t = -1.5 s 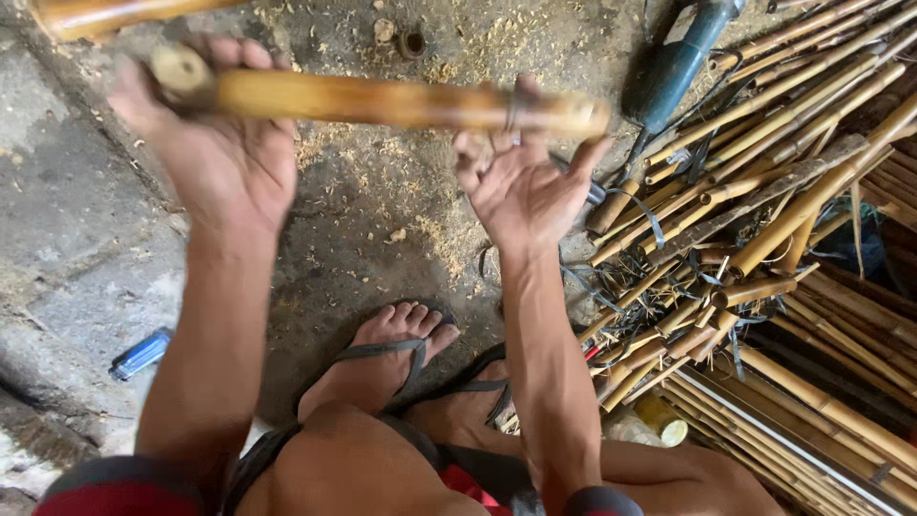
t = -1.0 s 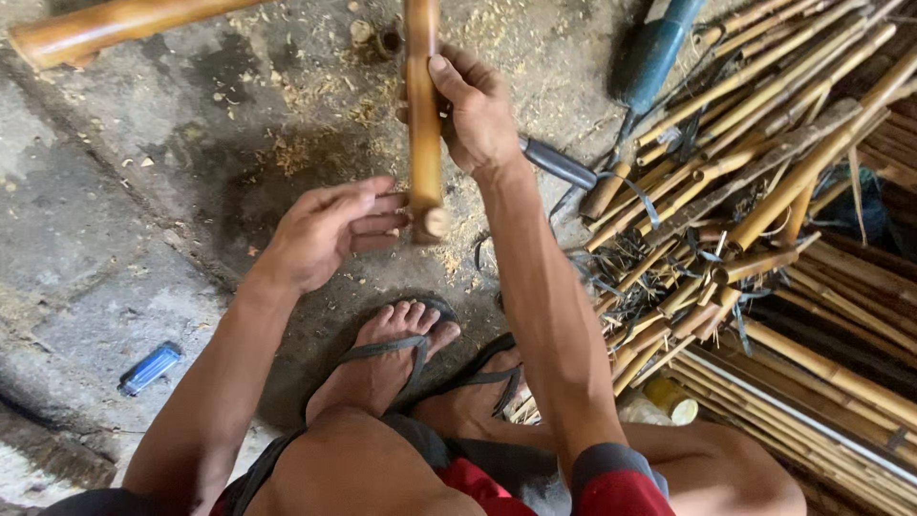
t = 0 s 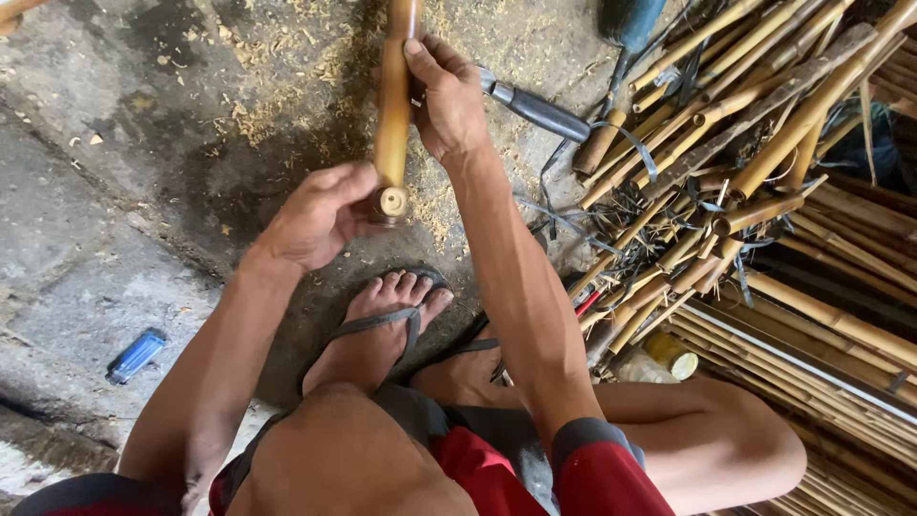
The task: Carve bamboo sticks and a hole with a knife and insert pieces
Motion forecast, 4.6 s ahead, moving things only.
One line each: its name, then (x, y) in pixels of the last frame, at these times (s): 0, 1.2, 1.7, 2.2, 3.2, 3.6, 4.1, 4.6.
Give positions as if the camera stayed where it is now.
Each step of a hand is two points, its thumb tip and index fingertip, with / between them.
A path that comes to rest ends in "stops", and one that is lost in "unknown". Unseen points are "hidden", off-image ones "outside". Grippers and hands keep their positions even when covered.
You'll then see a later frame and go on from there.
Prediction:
bamboo tube with side hole and end peg: (396, 100) (397, 117) (398, 99) (392, 96) (355, 151) (307, 141) (301, 132) (329, 139)
short hollow bamboo piece: outside outside outside outside outside outside (370, 20) (368, 16)
left hand: (373, 176)/(398, 180) (418, 181)/(412, 187) (373, 139)/(421, 181) (374, 131)/(405, 172) (330, 123)/(340, 146) (306, 39)/(317, 28) (280, 30)/(306, 21) (347, 48)/(348, 10)
right hand: (405, 46)/(402, 39) (413, 12)/(415, 7) (403, 88)/(406, 66) (376, 198)/(389, 193) (335, 180)/(351, 169) (330, 73)/outside (360, 36)/outside (378, 47)/(376, 10)

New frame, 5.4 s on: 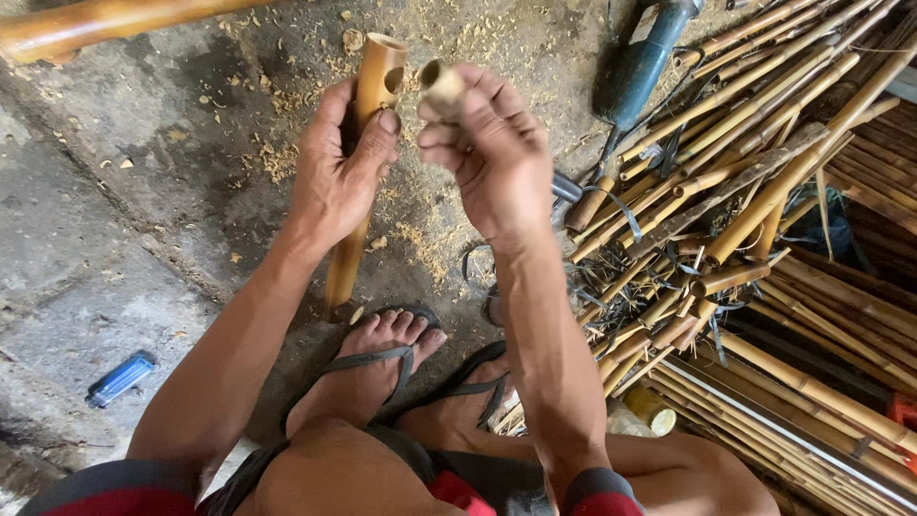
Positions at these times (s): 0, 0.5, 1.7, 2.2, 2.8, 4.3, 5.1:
bamboo tube with side hole and end peg: (360, 186) (360, 188) (367, 212) (364, 216) (362, 218) (352, 195) (376, 194)
short hollow bamboo piece: (441, 86) (432, 99) (408, 78) (408, 83) (407, 87) (426, 236) (426, 236)
black-handled carving knife: (563, 186) (563, 186) (563, 186) (563, 186) (563, 186) (512, 144) (446, 155)
left hand: (390, 122)/(385, 84) (386, 121)/(382, 82) (395, 114)/(409, 130) (403, 112)/(410, 134) (399, 120)/(407, 139) (364, 119)/(382, 119) (396, 143)/(406, 138)
right hand: (462, 99)/(449, 76) (441, 113)/(444, 100) (391, 74)/(404, 82) (394, 81)/(419, 99) (388, 87)/(406, 96) (512, 154)/(514, 162) (422, 163)/(447, 190)

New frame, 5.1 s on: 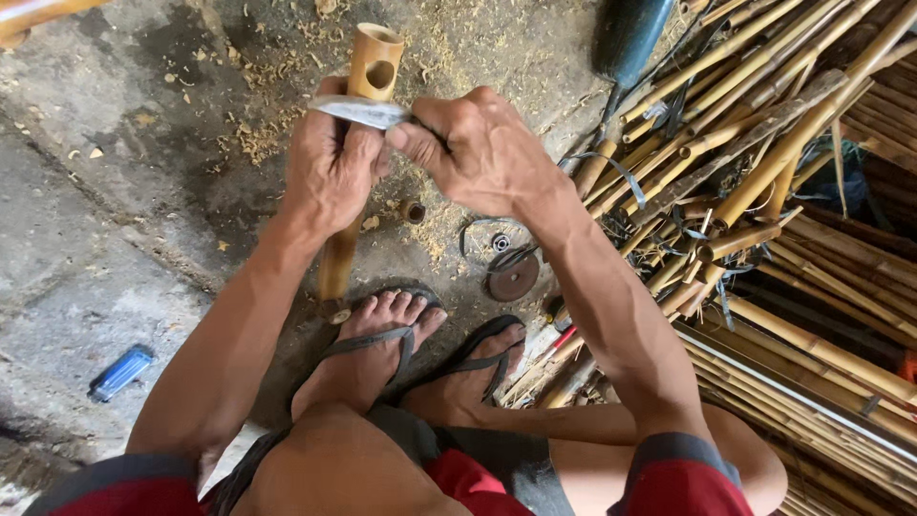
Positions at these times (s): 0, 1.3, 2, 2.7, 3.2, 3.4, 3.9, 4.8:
bamboo tube with side hole and end peg: (355, 172) (368, 180) (381, 188) (373, 179) (373, 181) (367, 178) (366, 175) (361, 181)
black-handled carving knife: (423, 126) (448, 135) (459, 142) (459, 132) (449, 140) (444, 135) (437, 140) (425, 144)
left hand: (372, 115)/(384, 109) (424, 133)/(380, 120) (444, 156)/(416, 129) (424, 136)/(391, 96) (425, 158)/(410, 133) (410, 156)/(381, 118) (410, 165)/(410, 137) (409, 173)/(384, 125)
right hand: (399, 136)/(431, 164) (434, 133)/(457, 158) (432, 149)/(467, 157) (440, 127)/(464, 148) (419, 144)/(464, 163) (412, 143)/(451, 154) (410, 153)/(443, 163) (400, 155)/(443, 165)

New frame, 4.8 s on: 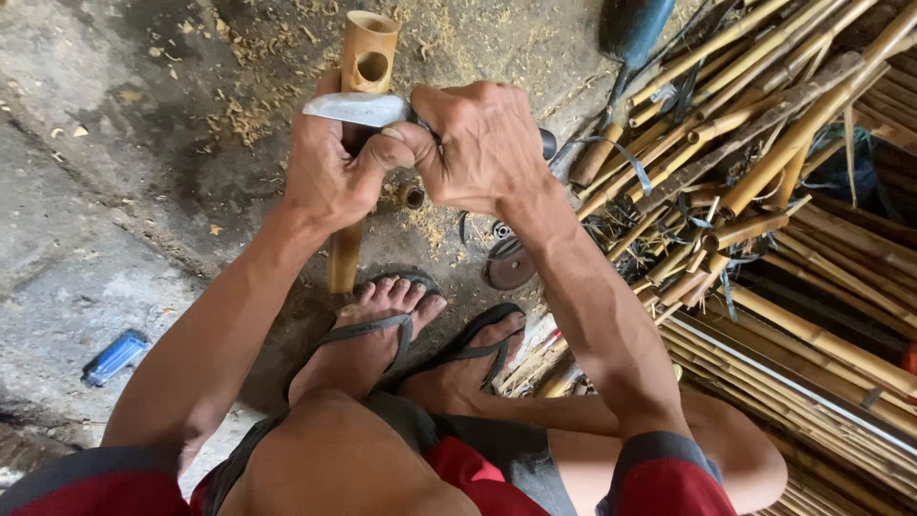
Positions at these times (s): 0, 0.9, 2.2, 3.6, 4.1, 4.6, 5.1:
bamboo tube with side hole and end peg: (355, 161) (342, 160) (342, 162) (344, 157) (266, 18) (288, 24) (280, 20)
black-handled carving knife: (423, 120) (420, 117) (430, 110) (469, 72) (449, 43) (539, 69) (557, 63)
left hand: (406, 152)/(380, 101) (391, 145)/(379, 90) (391, 132)/(359, 110) (415, 110)/(388, 104) outside outside outside
right hand: (396, 133)/(442, 145) (390, 130)/(429, 144) (390, 131)/(443, 132) (426, 58)/(443, 85) (435, 25)/(437, 89) outside/(433, 33) outside/(420, 37)

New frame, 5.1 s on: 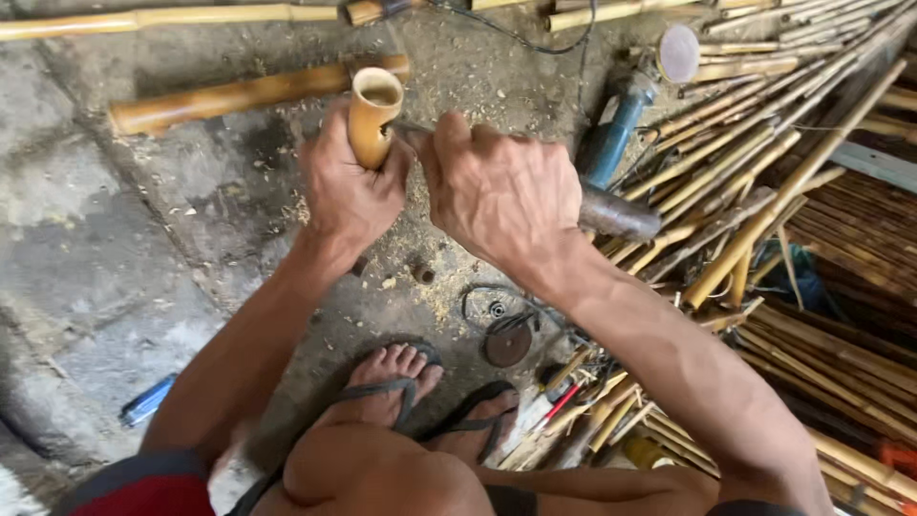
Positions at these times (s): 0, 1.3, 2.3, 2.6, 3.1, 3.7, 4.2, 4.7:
bamboo tube with side hole and end peg: (368, 155) (362, 173) (342, 175) (348, 178) (351, 179) (351, 175) (341, 180) (338, 183)
black-handled carving knife: (523, 182) (469, 219) (443, 277) (445, 231) (461, 273) (491, 247) (448, 253) (441, 270)
left hand: (394, 138)/(381, 126) (407, 153)/(374, 150) (384, 159)/(356, 146) (389, 160)/(367, 155) (388, 153)/(363, 148) (394, 160)/(370, 145) (371, 156)/(355, 158) (377, 161)/(349, 154)
right hand: (443, 140)/(453, 167) (401, 176)/(419, 231) (379, 183)/(398, 237) (383, 182)/(406, 220) (378, 178)/(388, 241) (400, 193)/(424, 228) (364, 179)/(372, 234) (365, 181)/(379, 241)

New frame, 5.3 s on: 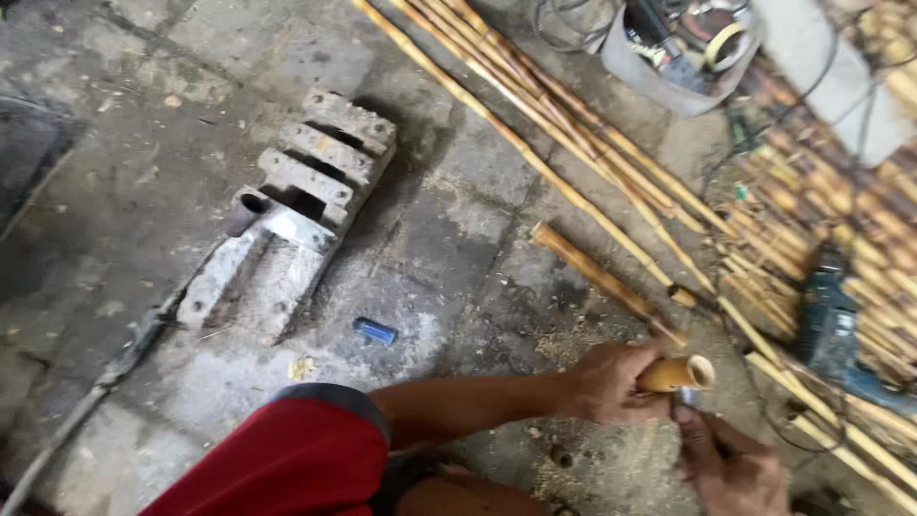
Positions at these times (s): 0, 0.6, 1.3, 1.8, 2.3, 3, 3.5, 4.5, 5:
bamboo tube with side hole and end peg: (656, 377) (470, 218) (485, 236) (477, 226) (470, 216) (475, 216) (461, 214) (472, 209) (450, 250)
black-handled carving knife: (693, 430) (580, 309) (574, 326) (551, 314) (548, 304) (550, 310) (551, 298) (553, 281) (566, 281)
left hand: (674, 404)/(676, 366) (506, 212)/(500, 175) (526, 267)/(513, 214) (518, 254)/(504, 205) (502, 235)/(498, 195) (512, 228)/(503, 189) (498, 239)/(490, 186) (520, 206)/(505, 187) (504, 209)/(491, 204)
right hand: (683, 414)/(677, 418) (554, 268)/(550, 277) (523, 258)/(519, 271) (513, 235)/(502, 262) (511, 220)/(511, 255) (518, 212)/(517, 242) (502, 226)/(490, 239) (520, 206)/(524, 226) (538, 238)/(536, 259)

